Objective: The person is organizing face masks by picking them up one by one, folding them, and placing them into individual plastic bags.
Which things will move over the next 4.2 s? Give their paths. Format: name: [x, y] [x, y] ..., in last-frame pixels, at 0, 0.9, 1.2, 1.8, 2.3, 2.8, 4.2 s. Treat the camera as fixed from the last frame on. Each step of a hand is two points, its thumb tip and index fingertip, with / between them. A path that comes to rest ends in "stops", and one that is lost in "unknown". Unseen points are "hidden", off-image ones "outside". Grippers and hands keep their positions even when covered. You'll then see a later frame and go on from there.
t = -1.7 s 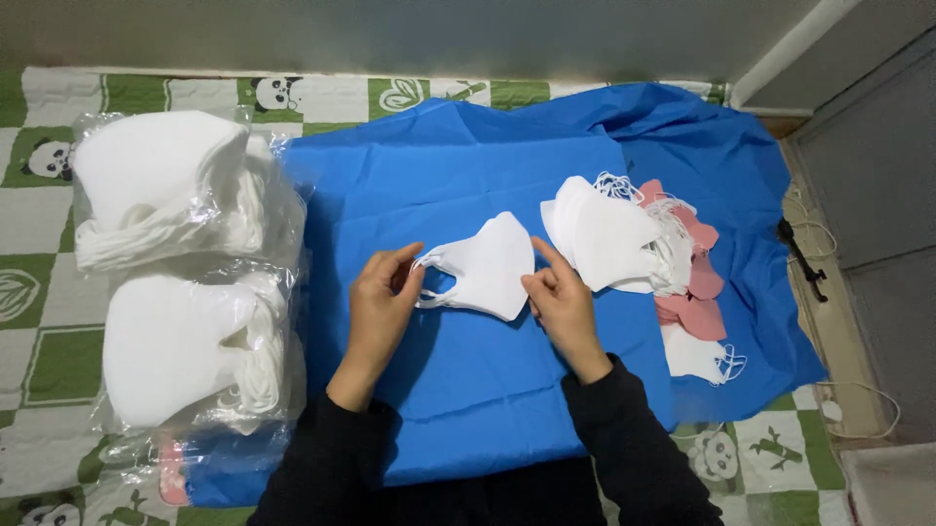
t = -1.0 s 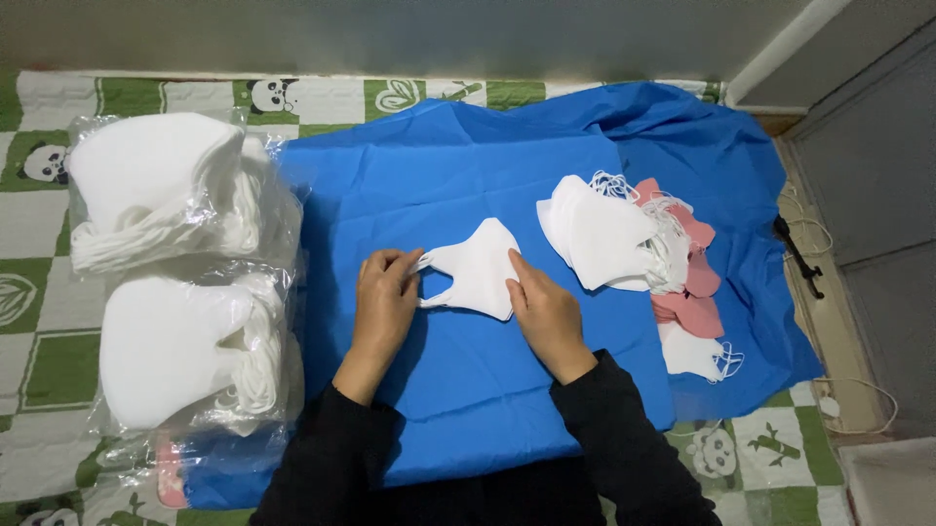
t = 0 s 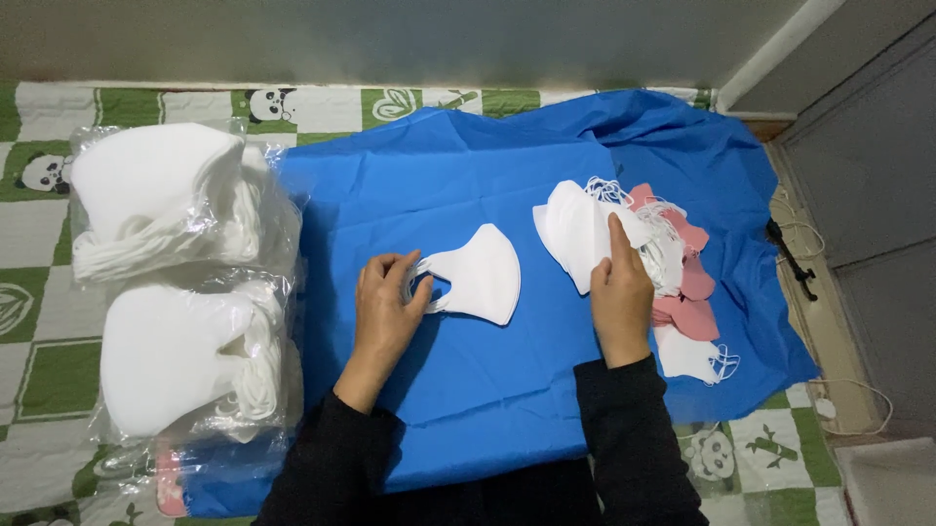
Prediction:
white face mask: [601, 241] [494, 272] [481, 276] stops
left hand: [429, 282]/[419, 258] [445, 291]/[428, 239] [416, 281]/[418, 253] [413, 288]/[423, 261] [429, 287]/[434, 247] [442, 284]/[437, 258] [437, 281]/[430, 250]
right hand: [609, 263]/[616, 218] [527, 278]/[526, 254] [515, 276]/[513, 243] [507, 276]/[512, 241] [510, 274]/[512, 246] [476, 317]/[515, 243] [562, 270]/[590, 236]

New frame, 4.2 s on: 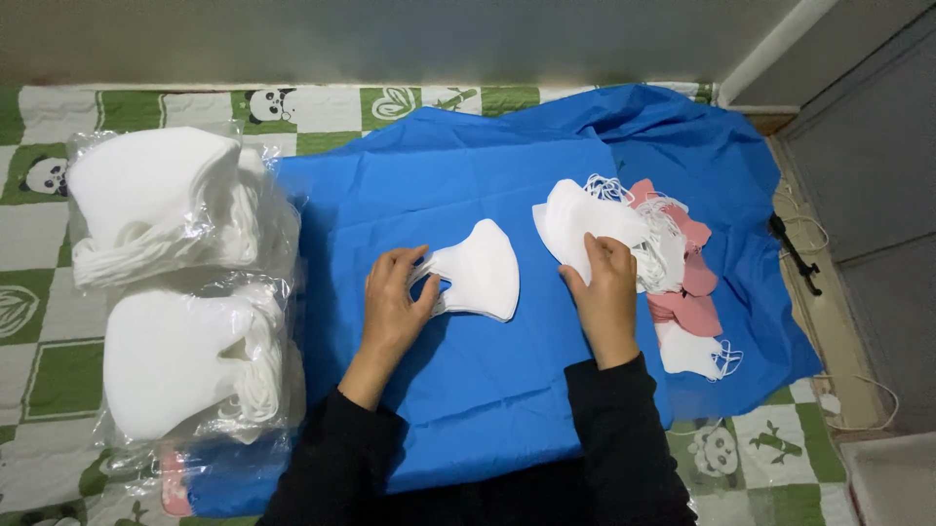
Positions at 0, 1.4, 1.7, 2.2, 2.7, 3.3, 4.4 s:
white face mask: [597, 234] [480, 270] [480, 273] [481, 270] [481, 270] [481, 270] hidden
white face mask: hidden [599, 240] [599, 240] [599, 240] [597, 232] [601, 232] [484, 272]
left hand: [436, 280]/[428, 249] [417, 277]/[416, 248] [415, 289]/[418, 261] [429, 291]/[421, 258] [431, 287]/[420, 259] [438, 285]/[418, 256] [413, 288]/[419, 254]
right hand: [560, 268]/[587, 233] [516, 287]/[525, 247] [511, 290]/[514, 255] [529, 279]/[539, 251] [566, 265]/[584, 234] [616, 225]/[619, 214] [517, 272]/[524, 240]

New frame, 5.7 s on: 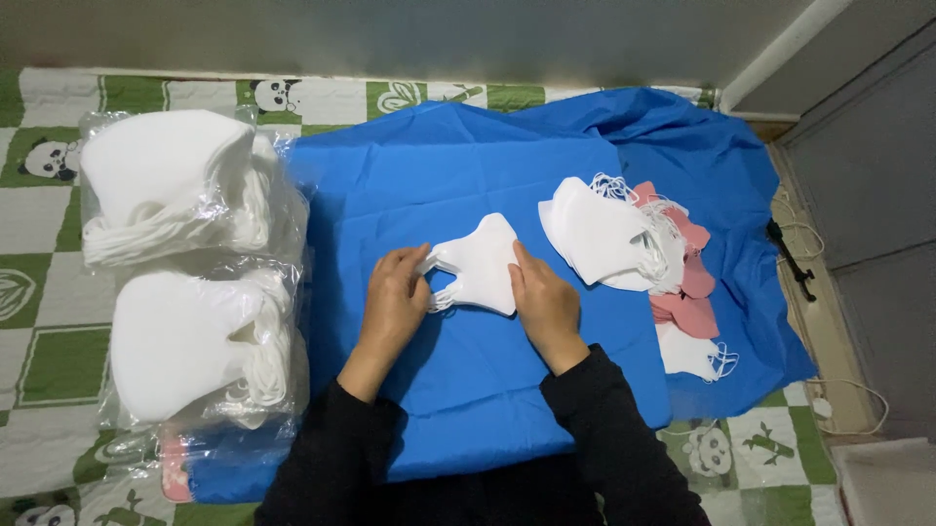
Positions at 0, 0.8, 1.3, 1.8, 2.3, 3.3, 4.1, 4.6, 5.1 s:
white face mask: [600, 237] [600, 237] [604, 232] [620, 233] [490, 267] stops
white face mask: hidden hidden hidden hidden [599, 237] [599, 237] [599, 237] [606, 227] [618, 222]
left hand: [418, 284]/[429, 249] [433, 281]/[429, 249] [436, 281]/[430, 250] [445, 273]/[425, 232] [440, 282]/[431, 238] [418, 281]/[430, 258] stops
right hand: [513, 265]/[517, 242] [582, 260]/[597, 232] [596, 250]/[603, 207] [638, 227]/[641, 225] [530, 269]/[532, 244] [513, 271]/[507, 246] [566, 253]/[589, 231] [583, 257]/[600, 235] [600, 244]/[604, 229]

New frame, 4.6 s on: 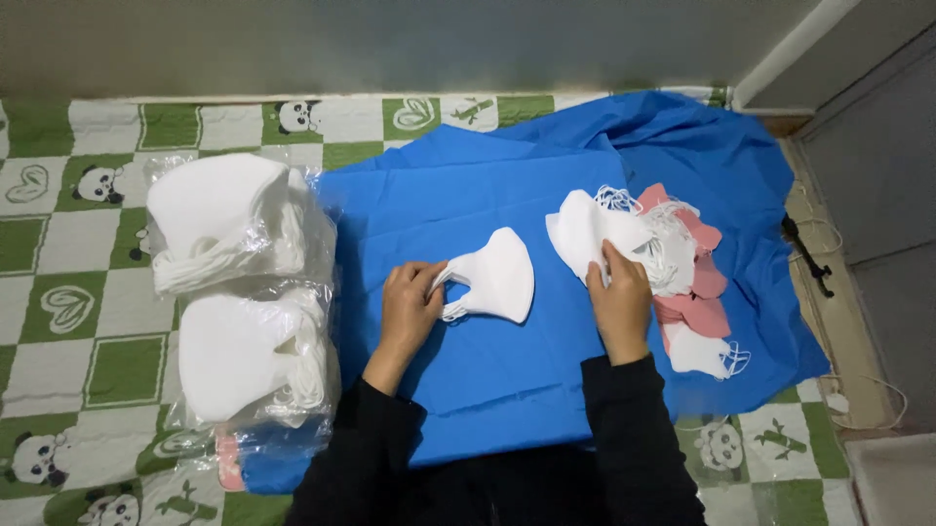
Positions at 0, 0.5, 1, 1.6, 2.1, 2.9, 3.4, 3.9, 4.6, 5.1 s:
white face mask: [610, 237] [621, 231] [616, 220] [649, 217] [515, 281] [493, 272] [502, 272] [502, 272] [502, 272] hidden
white face mask: hidden hidden hidden [603, 224] [603, 224] [603, 224] [603, 224] [610, 223] [580, 260] [504, 272]
left hand: [438, 290]/[448, 266] [440, 289]/[448, 260] [442, 286]/[450, 257] [453, 278]/[437, 235] [480, 312]/[457, 251] [445, 283]/[446, 255] [453, 285]/[447, 256] [452, 285]/[447, 260] [473, 289]/[443, 235] [453, 285]/[447, 251]
right hand: [590, 263]/[605, 242] [605, 252]/[609, 237] [600, 246]/[598, 217] [644, 240]/[644, 207] [549, 289]/[559, 249] [530, 272]/[519, 247] [579, 256]/[593, 227] [586, 260]/[600, 230] [610, 274]/[611, 262] [535, 278]/[539, 260]

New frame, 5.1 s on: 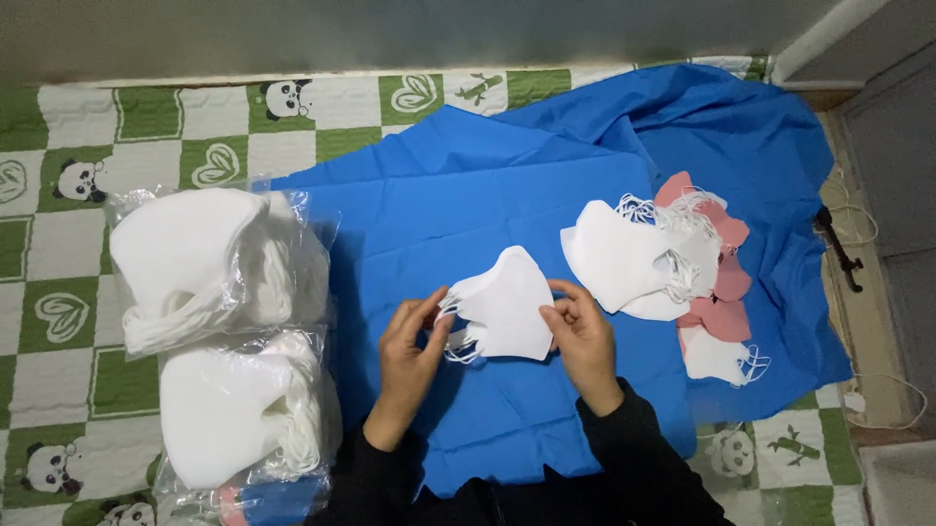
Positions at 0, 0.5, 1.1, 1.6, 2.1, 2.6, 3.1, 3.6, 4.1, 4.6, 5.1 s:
white face mask: [614, 256] [614, 256] [614, 256] [614, 256] [614, 256] [619, 250] [626, 255] [617, 294] [516, 308] stops
left hand: [455, 321]/[447, 286] [460, 314]/[451, 284] [450, 313]/[452, 289] [456, 316]/[451, 287] [457, 317]/[450, 286] [457, 317]/[449, 288] [458, 317]/[448, 284] [465, 341]/[430, 271] [454, 324]/[446, 289] stops
right hand: [545, 308]/[549, 286] [543, 308]/[543, 279] [542, 301]/[535, 276] [587, 291]/[616, 257] [590, 296]/[615, 262] [597, 285]/[616, 257] [634, 264]/[636, 253] [650, 316]/[652, 310] [554, 311]/[554, 289] [535, 309]/[537, 275] [550, 306]/[550, 278]

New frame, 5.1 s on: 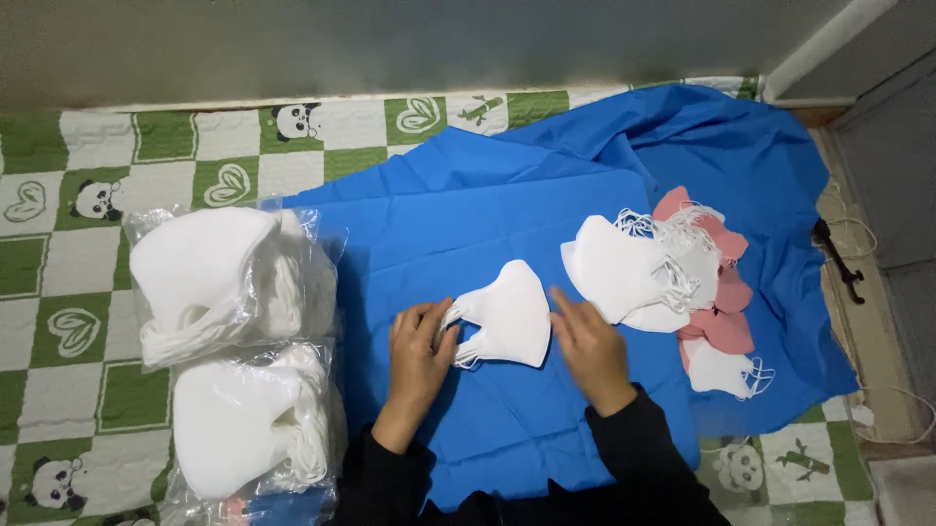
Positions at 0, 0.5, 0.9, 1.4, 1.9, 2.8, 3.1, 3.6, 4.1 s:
white face mask: [616, 269] [616, 269] [616, 269] [619, 262] [625, 260] [532, 319] [511, 316] stops
left hand: [456, 330]/[453, 301] [460, 329]/[451, 298] [461, 329]/[452, 299] [461, 330]/[452, 299] [461, 330]/[453, 300] [459, 367]/[459, 296] [450, 330]/[443, 295] [458, 339]/[459, 296] [457, 335]/[467, 296]
right hand: [552, 316]/[551, 288] [595, 297]/[610, 269] [592, 297]/[611, 271] [601, 296]/[612, 274] [618, 287]/[614, 280] [577, 340]/[576, 307] [547, 325]/[552, 288] [542, 323]/[549, 287] [540, 325]/[542, 290]

